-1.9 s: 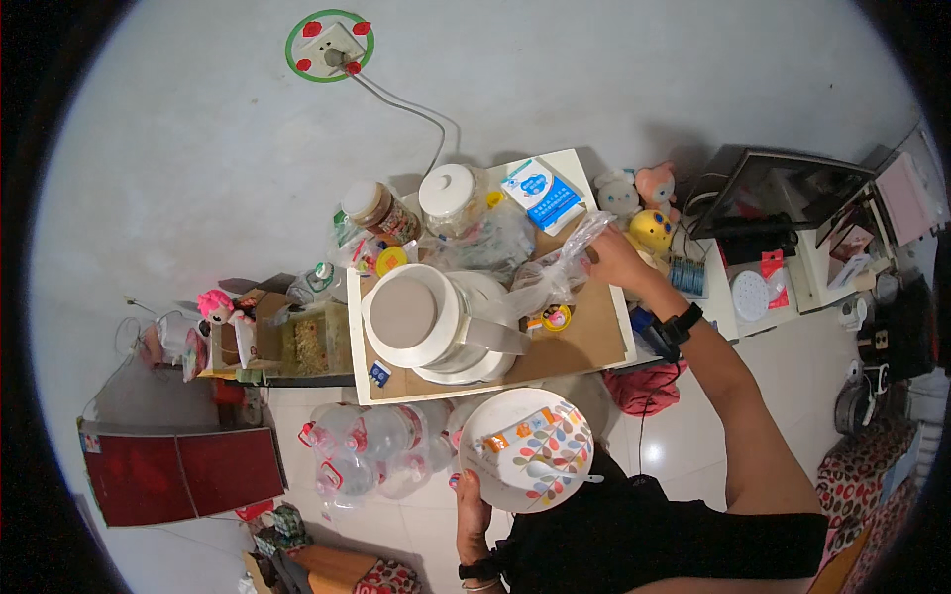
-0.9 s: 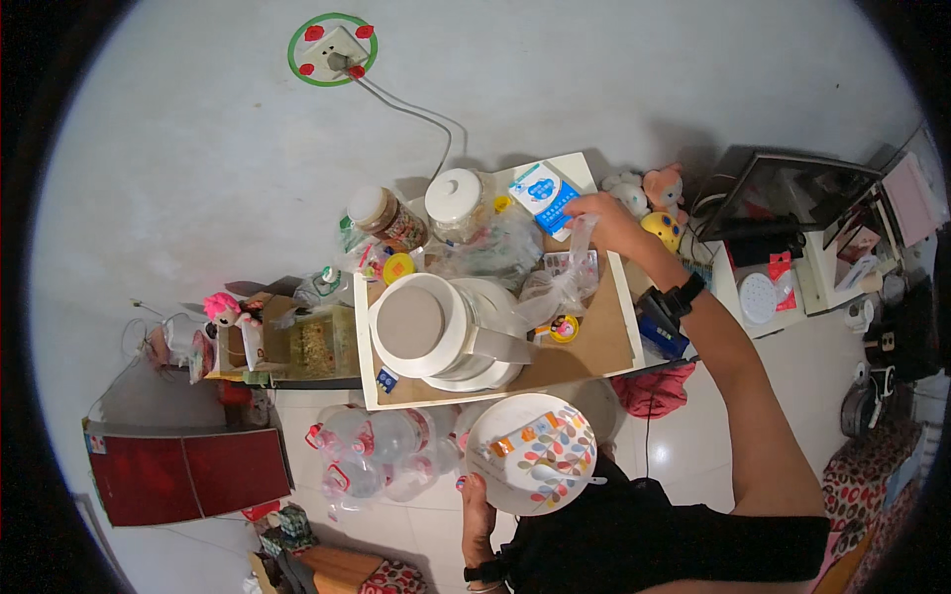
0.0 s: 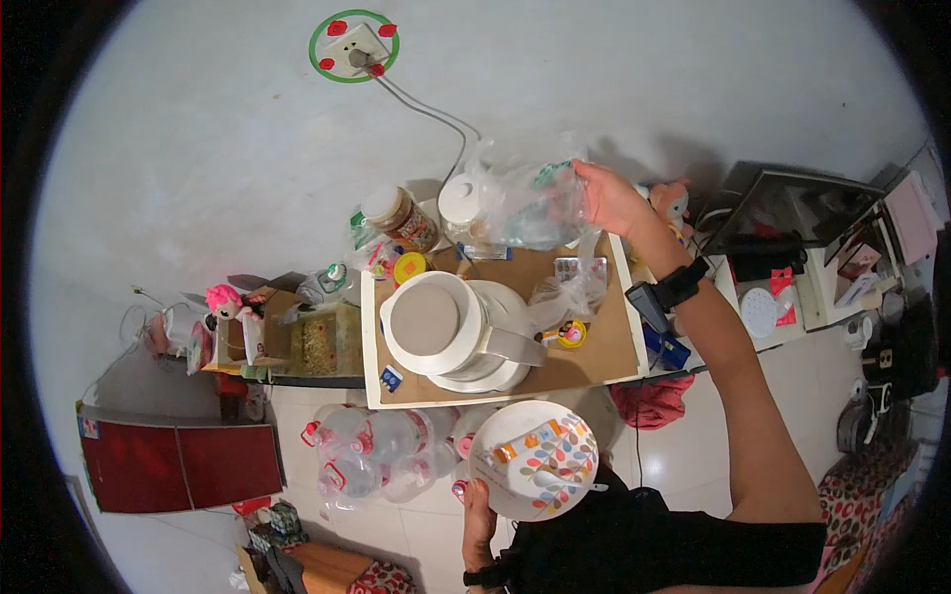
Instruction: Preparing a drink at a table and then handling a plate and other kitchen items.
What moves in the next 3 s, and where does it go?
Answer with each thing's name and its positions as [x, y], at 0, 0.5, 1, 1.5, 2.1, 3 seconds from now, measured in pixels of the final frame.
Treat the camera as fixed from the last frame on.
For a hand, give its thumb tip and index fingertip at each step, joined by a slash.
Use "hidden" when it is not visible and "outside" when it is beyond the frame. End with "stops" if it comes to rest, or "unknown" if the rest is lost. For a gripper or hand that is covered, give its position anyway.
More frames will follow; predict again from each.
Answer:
white plate with leaf pattern: [533, 460] [537, 458] [551, 460] [537, 465] [544, 472] [571, 480]
clear plastic bag with green print: [523, 200] [588, 207] [526, 461] [518, 481] [534, 481] [581, 498]
pill blister pack: [580, 269] [580, 269] [580, 269] [580, 269] [637, 253] [603, 537]
left hand: [475, 479]/[489, 462] [475, 473]/[493, 461] [482, 478]/[498, 465] [479, 496]/[492, 484] [486, 512]/[499, 498] [517, 494]/[526, 481]
right hand: [576, 165]/[559, 178] [641, 177]/[618, 178] [595, 426]/[566, 412] [619, 266]/[619, 256] [656, 271]/[654, 264] [641, 536]/[651, 529]

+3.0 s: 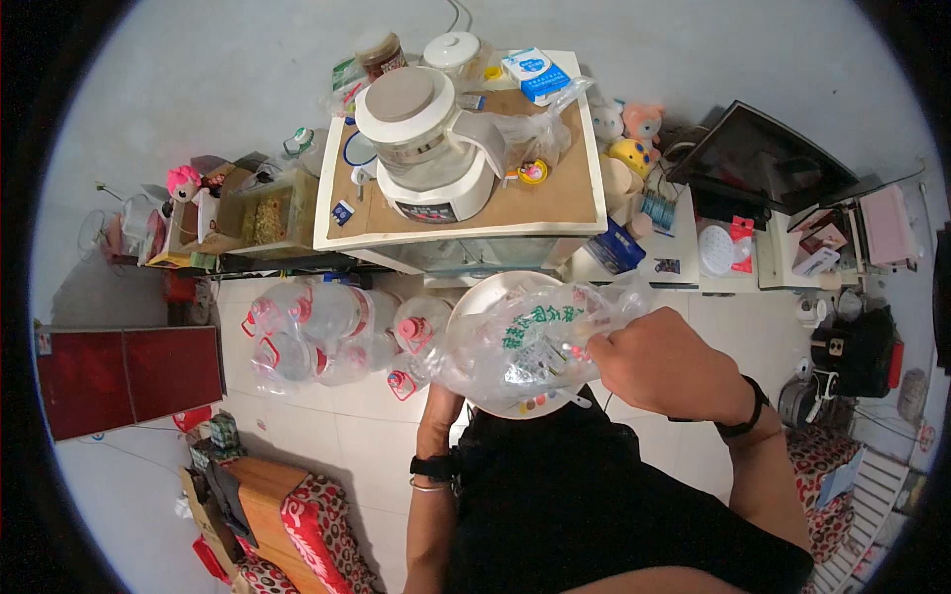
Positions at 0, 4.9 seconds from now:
white plate with leaf pattern: [519, 343] [486, 340]
clear plastic bag with green print: [532, 342] [507, 332]
left hand: [459, 352]/[469, 341] [439, 343]/[447, 328]
right hand: [608, 371]/[620, 359] [467, 387]/[446, 369]

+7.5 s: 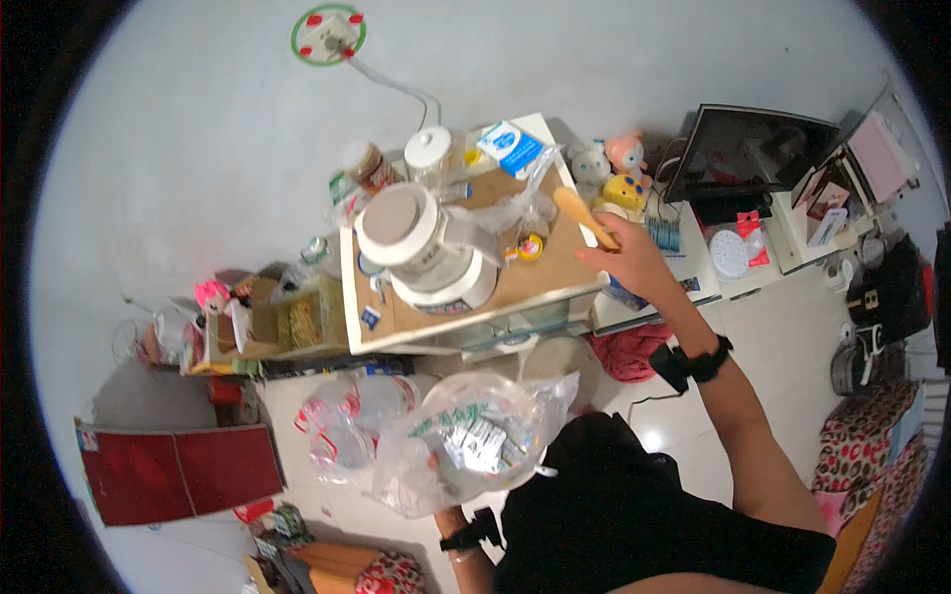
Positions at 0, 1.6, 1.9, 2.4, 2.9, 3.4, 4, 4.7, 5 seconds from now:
white plate with leaf pattern: [480, 434] [436, 453] [439, 447] [437, 442] [435, 443] [437, 438] [450, 445] [535, 408] [532, 412]
wooden spoon: [585, 217] [516, 108] [517, 154] [513, 157] [510, 156] [528, 156] [482, 376] [474, 485] [537, 337]
clear plastic bag with green print: [465, 440] [405, 476] [407, 468] [405, 462] [408, 467] [405, 452] [443, 456] [494, 421] [500, 386]
left hand: [426, 460]/[436, 439] [400, 475]/[413, 450] [399, 471]/[414, 447] [396, 469]/[413, 443] [393, 472]/[406, 446] [397, 480]/[400, 455] [409, 492]/[416, 466] [489, 463]/[495, 452] [487, 430]/[487, 418]
right hand: [577, 255]/[581, 232] [505, 137]/[519, 134] [521, 176]/[533, 160] [533, 168]/[527, 159] [532, 161]/[531, 155] [541, 157]/[537, 147] [503, 388]/[461, 327] [494, 473]/[472, 449] [543, 353]/[534, 347]

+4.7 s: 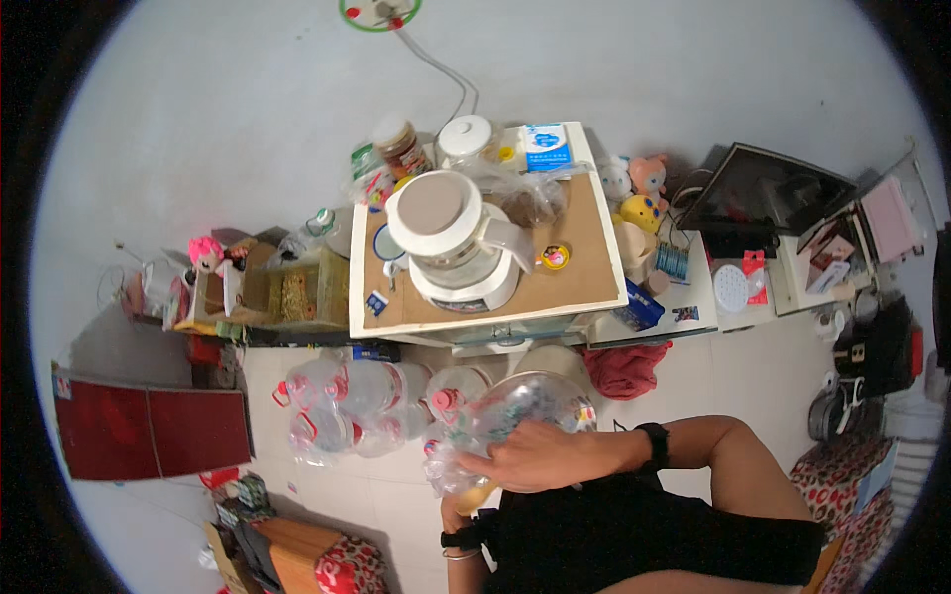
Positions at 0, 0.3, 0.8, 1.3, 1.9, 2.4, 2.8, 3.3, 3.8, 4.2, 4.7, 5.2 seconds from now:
white plate with leaf pattern: [532, 416] [530, 421] [498, 425] [492, 432] [492, 431] [492, 434] [485, 444] [481, 456] [427, 506] [400, 586] outside outside
small white spoon: hidden hidden [523, 452] [521, 457] [521, 456] [521, 459] [517, 467] [514, 477] [463, 519] [426, 587] outside outside
orange sachet: hidden hidden [493, 405] [485, 414] [486, 413] [483, 416] [478, 427] [472, 441] [413, 495] [387, 583] outside outside
wooden spoon: [478, 495] [575, 358] [559, 78] [531, 94] [585, 130] [605, 140] [498, 134] [508, 153] [740, 290] hidden hidden hidden
clear plastic bag with green print: [498, 428] [519, 397] [539, 141] [442, 169] [442, 169] [442, 169] [459, 173] [484, 195] hidden hidden hidden hidden
knotted clear bag with brown contents: [532, 198] [532, 198] [532, 198] [532, 198] [567, 188] [569, 182] [560, 224] [560, 224] [560, 224] hidden hidden hidden
left hand: [481, 466]/[485, 455] [485, 434]/[483, 421] [442, 439]/[449, 418] [435, 450]/[441, 428] [436, 450]/[441, 429] [432, 457]/[446, 437] [430, 468]/[439, 447] [427, 485]/[436, 462] [388, 541]/[402, 510] outside outside outside
right hand: [500, 484]/[480, 457] [581, 375]/[571, 367] [558, 104]/[548, 117] [516, 127]/[518, 122] [579, 161]/[581, 161] [587, 172]/[590, 172] [522, 154]/[528, 157] [516, 186]/[519, 182] [712, 312]/[655, 343] unknown

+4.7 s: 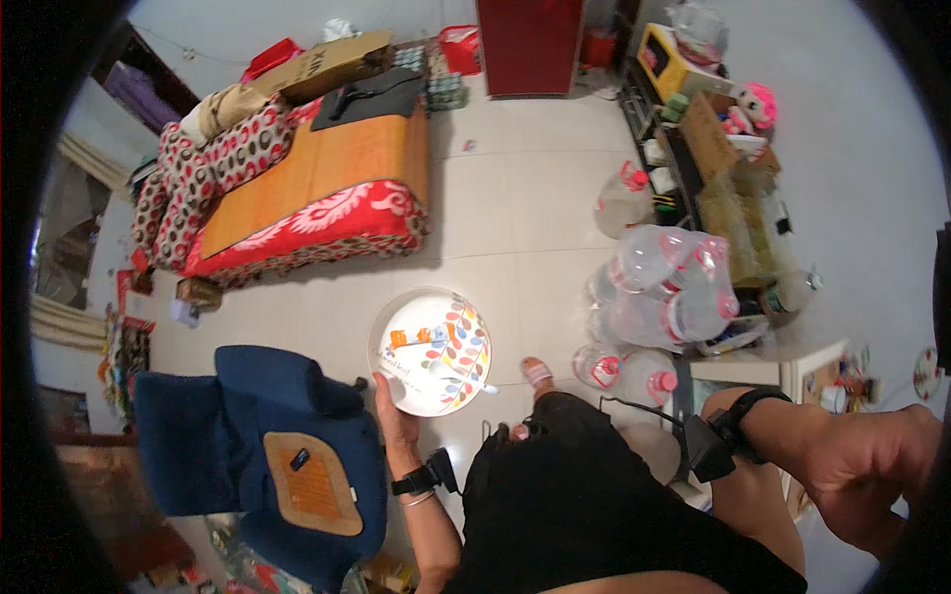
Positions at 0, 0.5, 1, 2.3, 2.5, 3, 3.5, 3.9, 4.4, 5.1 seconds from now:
white plate with leaf pattern: [429, 352] [380, 303] [318, 238] [429, 259] [468, 269] [519, 322] [567, 369] [684, 438] [756, 496] [750, 492]
small white spoon: [456, 374] [409, 320] [336, 248] [448, 288] [485, 304] [526, 360] [566, 412] [670, 495] [742, 547] [735, 544]
orange sachet: [421, 336] [372, 291] [306, 229] [549, 205] [590, 223] [625, 321] [672, 392] [775, 459] [788, 491] [781, 475]
wooden spoon: hidden hidden [309, 225] [559, 217] [601, 237] [636, 336] [681, 412] [776, 476] [792, 500] [782, 494]
left hand: [374, 372]/[399, 353] [334, 325]/[355, 315] [288, 255]/[305, 251] [375, 256]/[398, 255] [409, 258]/[431, 259] [460, 296]/[482, 302] [511, 333]/[531, 337] [647, 397]/[647, 380] [769, 479]/[724, 442] [756, 470]/[714, 439]

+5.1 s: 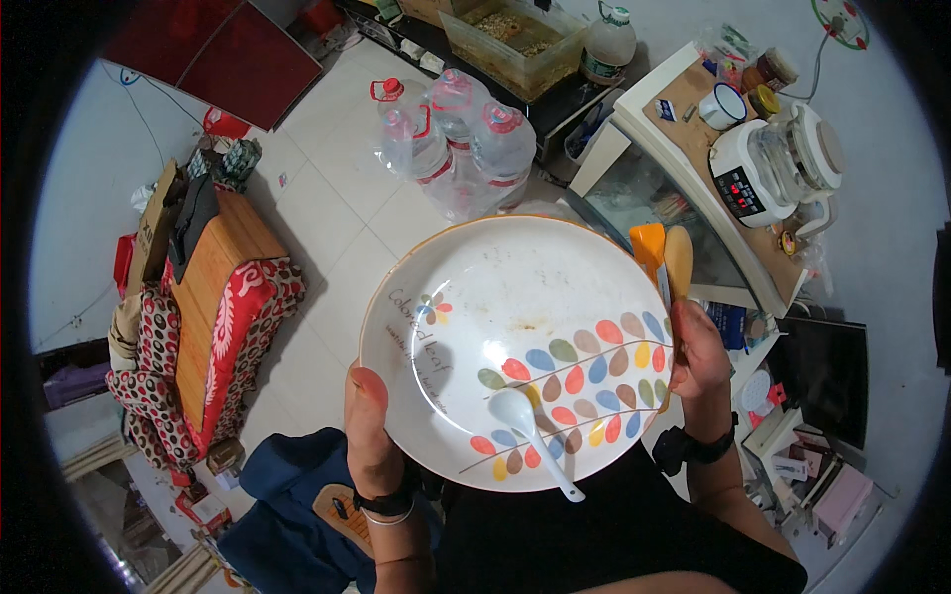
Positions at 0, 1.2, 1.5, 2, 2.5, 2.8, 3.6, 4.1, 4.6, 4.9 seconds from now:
white plate with leaf pattern: [517, 352] [460, 347] [434, 331] [465, 312] [514, 295] [522, 306] [495, 307] [459, 291] [478, 285] [486, 284]
small white spoon: [536, 443] [490, 427] [465, 404] [491, 390] [543, 365] [552, 373] [526, 374] [480, 349] [499, 343] [506, 342]
orange sachet: [652, 264] [639, 282] [654, 273] [676, 262] [633, 255] [615, 261] [645, 318] [790, 267] [769, 236] [768, 234]
wooden spoon: [679, 290] [666, 296] [679, 293] [699, 282] [668, 291] [658, 289] [686, 323] [809, 301] [775, 241] [778, 248]
left hand: [353, 369]/[410, 318] [315, 364]/[367, 309] [311, 352]/[347, 310] [342, 317]/[372, 283] [391, 296]/[421, 262] [407, 308]/[430, 276] [372, 316]/[406, 282] [360, 298]/[390, 272] [388, 295]/[414, 265] [400, 292]/[420, 263]
right hand: [674, 292]/[633, 292] [674, 297]/[610, 301] [684, 287]/[616, 287] [701, 282]/[645, 277] [647, 302]/[653, 261] [635, 294]/[644, 260] [657, 325]/[647, 326] [783, 289]/[781, 292] [766, 243]/[773, 242] [767, 241]/[773, 240]

